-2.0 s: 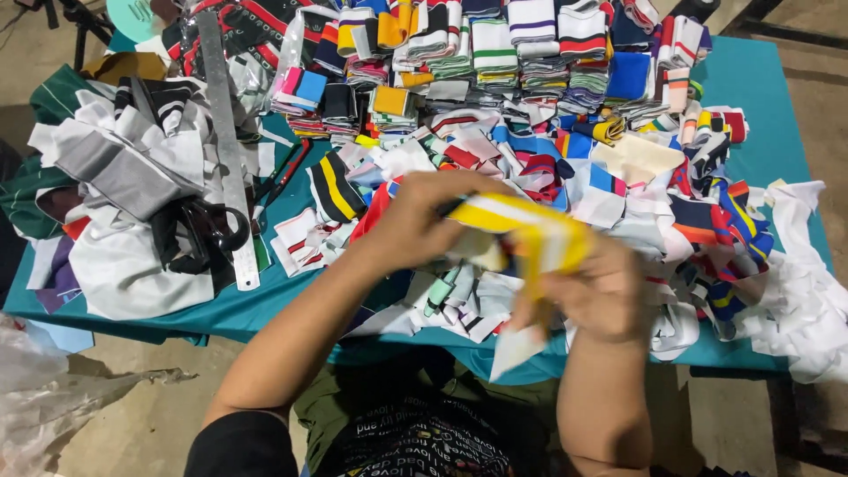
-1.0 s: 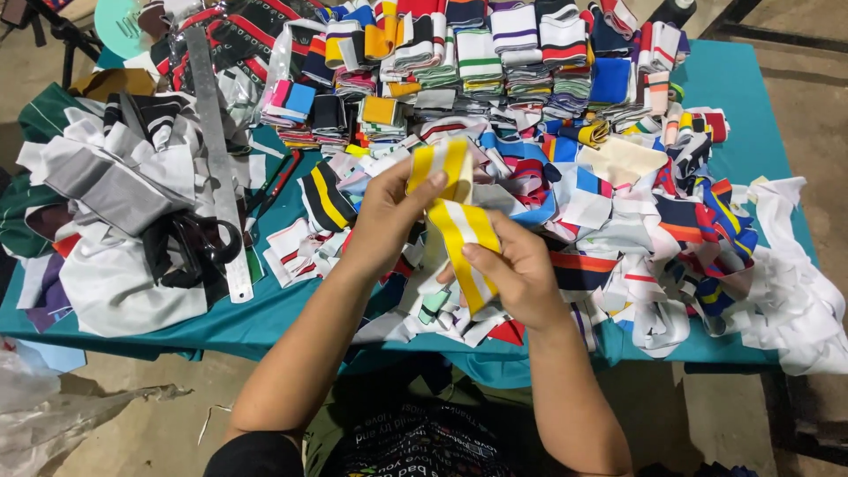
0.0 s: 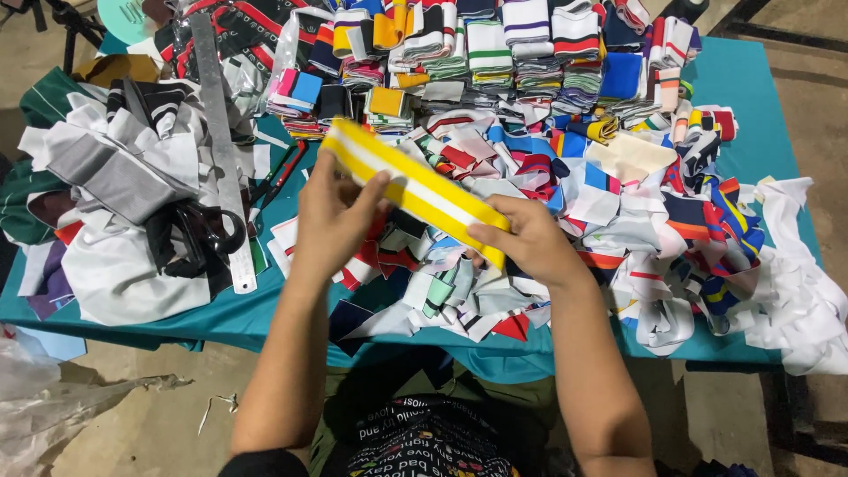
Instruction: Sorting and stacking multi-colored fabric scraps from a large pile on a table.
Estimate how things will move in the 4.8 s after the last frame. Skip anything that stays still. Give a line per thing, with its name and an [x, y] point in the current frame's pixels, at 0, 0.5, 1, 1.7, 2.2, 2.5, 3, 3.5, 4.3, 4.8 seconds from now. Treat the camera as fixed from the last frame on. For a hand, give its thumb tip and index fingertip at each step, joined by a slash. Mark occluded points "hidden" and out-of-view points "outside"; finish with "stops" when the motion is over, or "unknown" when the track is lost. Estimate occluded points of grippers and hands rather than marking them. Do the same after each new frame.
yellow fabric strip with white stripe: [417, 193] [417, 201] [447, 228] [396, 188] [417, 188] [412, 199] [464, 211] [396, 200] [487, 197] [496, 201]
left hand: [391, 178]/[362, 160] [458, 230]/[455, 212] [439, 208]/[439, 202] [459, 240]/[458, 216] [443, 230]/[447, 222] [427, 248]/[447, 229] [501, 232]/[498, 227] [528, 204]/[514, 191] [511, 189]/[510, 181] [523, 189]/[524, 180]
right hand: [465, 229]/[460, 230] [464, 213]/[461, 226] [467, 218]/[458, 225] [469, 216]/[460, 222] [480, 208]/[472, 213] [470, 219]/[466, 219] [511, 198]/[512, 189] [523, 191]/[514, 192] [522, 190]/[518, 187] [539, 182]/[523, 187]

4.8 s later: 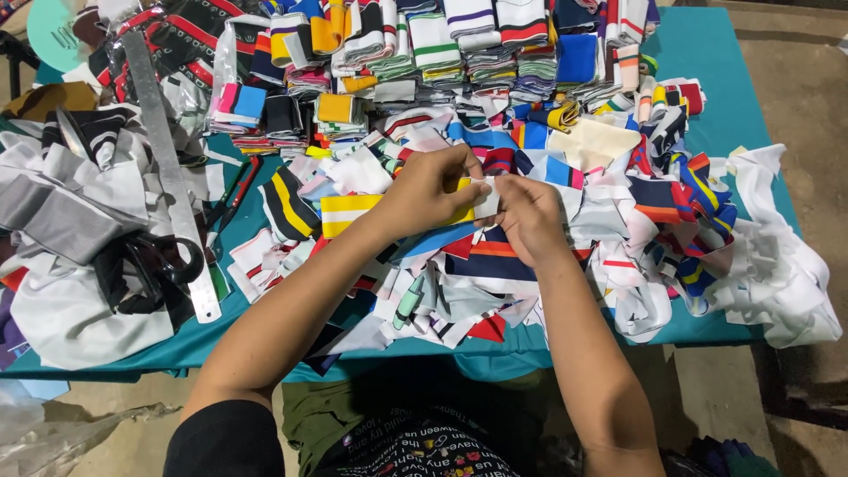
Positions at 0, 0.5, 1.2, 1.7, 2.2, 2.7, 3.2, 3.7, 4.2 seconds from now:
yellow fabric strip with white stripe: [457, 203] [448, 207] [427, 220] [447, 212] [454, 214] [458, 213] [476, 214] [474, 248] [488, 239]
left hand: [482, 189]/[483, 179] [470, 193]/[466, 187] [373, 234]/[385, 240] [370, 235]/[372, 214] [372, 239]/[365, 221] [374, 239]/[372, 218] [422, 233]/[427, 181] [508, 275]/[515, 234] [449, 268]/[460, 265]
right hand: [500, 179]/[485, 186] [481, 201]/[479, 199] [506, 187]/[504, 182] [556, 186]/[560, 180] [557, 188]/[561, 177] [573, 183]/[574, 173] [579, 188]/[579, 183] [507, 245]/[499, 237] [586, 193]/[581, 185]

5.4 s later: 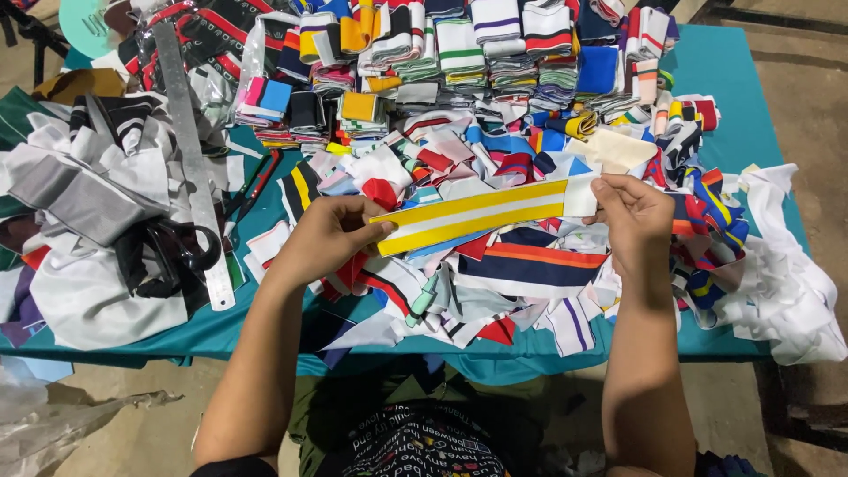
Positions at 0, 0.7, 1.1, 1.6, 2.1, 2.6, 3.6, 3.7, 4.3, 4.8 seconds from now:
yellow fabric strip with white stripe: [480, 215] [424, 256] [420, 259] [438, 230] [431, 261] [453, 229] [461, 278] [462, 273] [445, 224] [454, 238]
left hand: [385, 228]/[392, 216] [421, 245]/[417, 209] [412, 253]/[411, 203] [392, 221]/[396, 209] [425, 268]/[433, 256] [409, 237]/[420, 219] [438, 280]/[438, 269] [434, 275]/[437, 264] [411, 231]/[418, 217] [410, 247]/[421, 229]
right hand: [597, 182]/[596, 177] [431, 231]/[418, 226] [419, 244]/[410, 239] [423, 250]/[417, 242] [474, 241]/[465, 236] [496, 227]/[498, 215] [443, 290]/[436, 268] [446, 284]/[442, 267] [474, 231]/[465, 230] [487, 234]/[478, 230]

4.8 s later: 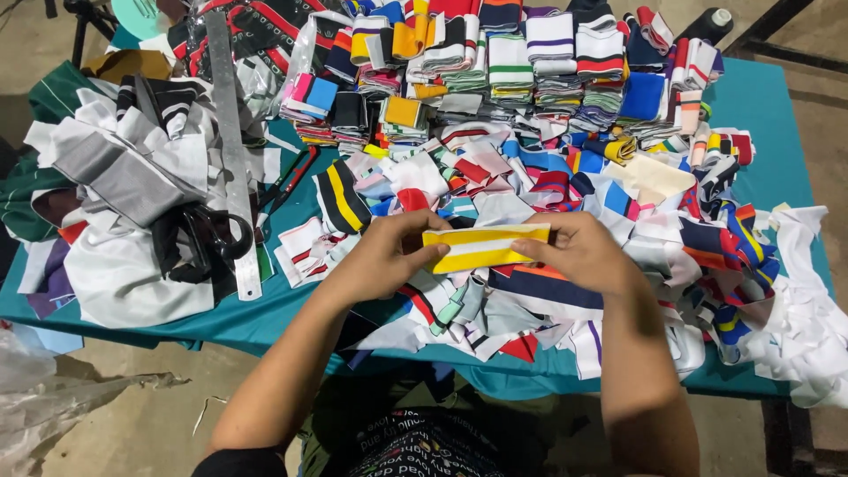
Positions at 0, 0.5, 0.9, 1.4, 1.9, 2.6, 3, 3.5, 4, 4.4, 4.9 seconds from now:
yellow fabric strip with white stripe: [485, 248] [480, 255] [459, 269] [455, 260] [463, 275] [475, 297] [483, 286] [514, 290] [505, 290] [504, 286] [471, 200]
left hand: [441, 253]/[454, 237] [465, 288]/[484, 269] [464, 250]/[477, 260] [452, 239]/[466, 251] [503, 295]/[500, 291] [478, 292]/[476, 296] [490, 283]/[476, 291] [520, 294]/[515, 293] [519, 284]/[507, 284] [514, 284]/[511, 281] [461, 206]/[481, 185]
right hand: [517, 247]/[508, 242] [509, 220]/[507, 210] [471, 244]/[467, 240] [448, 289]/[438, 271] [488, 277]/[517, 203] [610, 414]/[611, 426] [704, 399]/[749, 398] [618, 280]/[617, 240] [598, 274]/[608, 240] [536, 213]/[535, 210] [479, 194]/[469, 164]

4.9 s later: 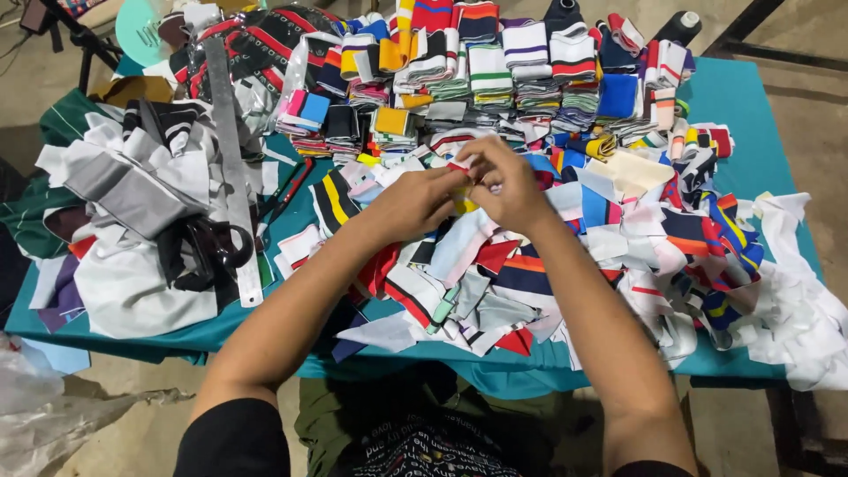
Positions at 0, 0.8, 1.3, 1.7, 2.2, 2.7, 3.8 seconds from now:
yellow fabric strip with white stripe: [464, 196] [447, 176] [431, 167] [437, 168] [445, 192] [446, 182] [435, 174]
left hand: [454, 202]/[472, 181] [443, 174]/[449, 154] [435, 164]/[437, 146] [429, 165]/[434, 145] [458, 200]/[458, 183] [449, 183]/[446, 167] [435, 164]/[432, 158]
right hand: [471, 190]/[460, 162] [477, 154]/[486, 130] [429, 179]/[440, 166] [433, 170]/[444, 160] [419, 201]/[435, 118] [461, 205]/[472, 163] [481, 163]/[474, 124]

